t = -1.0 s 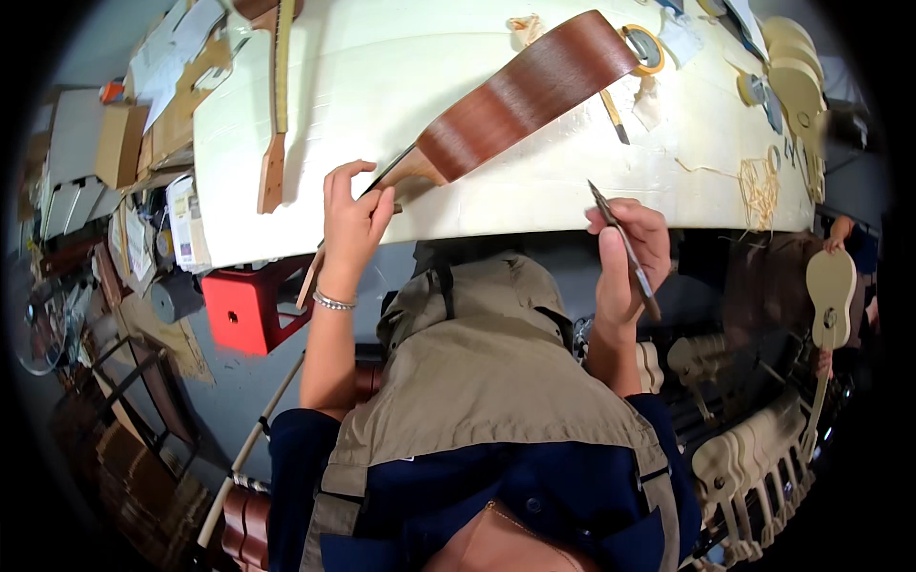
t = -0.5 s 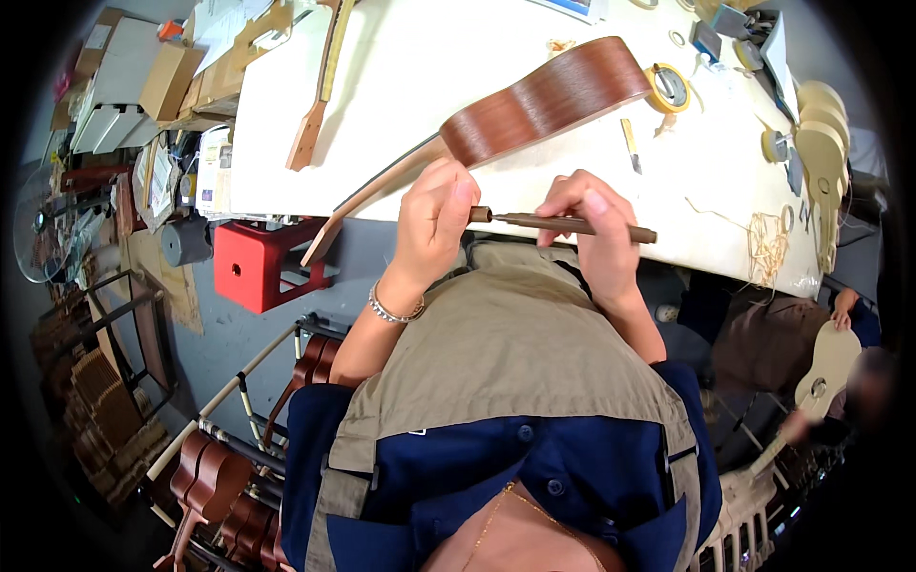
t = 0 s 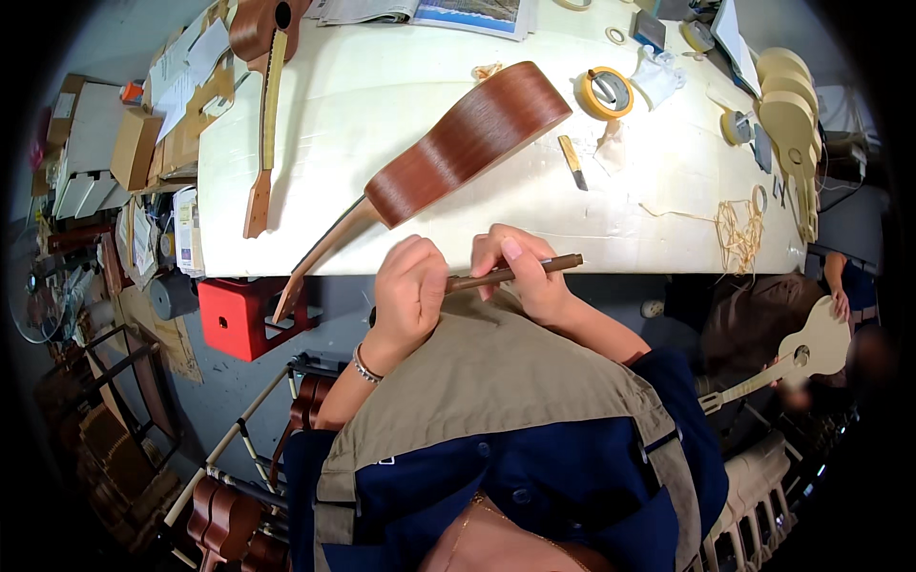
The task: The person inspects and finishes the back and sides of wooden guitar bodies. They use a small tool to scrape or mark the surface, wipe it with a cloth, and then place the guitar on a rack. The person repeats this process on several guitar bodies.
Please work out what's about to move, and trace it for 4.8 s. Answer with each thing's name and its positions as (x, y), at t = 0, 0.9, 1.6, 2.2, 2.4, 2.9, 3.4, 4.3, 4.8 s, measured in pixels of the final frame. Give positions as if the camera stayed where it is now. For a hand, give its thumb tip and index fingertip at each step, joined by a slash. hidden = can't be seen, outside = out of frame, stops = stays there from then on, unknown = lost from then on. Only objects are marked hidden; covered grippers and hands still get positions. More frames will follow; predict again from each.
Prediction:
reddish-brown wooden ukulele: (441, 162) (441, 162) (447, 169) (452, 173) (454, 172) (456, 173) (459, 172) (445, 152) (445, 152)
brown touch-up marker pen: (515, 272) (668, 243) (568, 197) (548, 167) (547, 166) (547, 167) (546, 168) (551, 212) (560, 268)
brown marker cap: (449, 285) (399, 237) (340, 194) (341, 195) (341, 196) (341, 196) (342, 194) (429, 226) (482, 279)
left hand: (444, 264)/(434, 278) (418, 255)/(391, 247) (401, 218)/(362, 178) (398, 223)/(362, 185) (397, 224)/(361, 189) (397, 227)/(358, 196) (400, 224)/(360, 195) (434, 226)/(421, 213) (482, 285)/(462, 277)
right hand: (512, 238)/(488, 271) (653, 238)/(619, 251) (546, 201)/(562, 176) (526, 172)/(536, 151) (527, 172)/(537, 150) (526, 171)/(536, 150) (530, 172)/(536, 154) (578, 221)/(536, 210) (547, 236)/(521, 268)

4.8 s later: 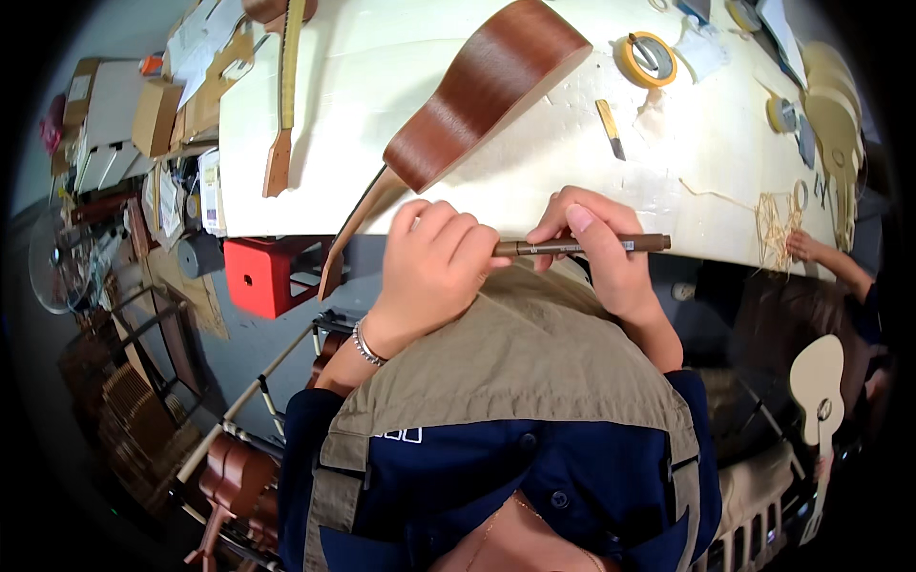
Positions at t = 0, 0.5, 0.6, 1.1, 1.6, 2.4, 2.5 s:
reddish-brown wooden ukulele: (465, 112) (465, 112) (465, 112) (469, 129) (421, 147) (405, 152) (403, 153)
brown touch-up marker pen: (587, 245) (653, 179) (670, 169) (681, 179) stops
left hand: (502, 255)/(480, 245) (397, 210)/(417, 199) (365, 203)/(388, 186) (315, 173)/(338, 153) (265, 195)/(273, 160) (251, 210)/(260, 181) (251, 211)/(261, 182)
right hand: (575, 207)/(545, 240) (650, 170)/(642, 167) (669, 163)/(667, 151) (589, 120)/(592, 94) (594, 115)/(569, 108) (628, 129)/(568, 112) (628, 129)/(568, 113)

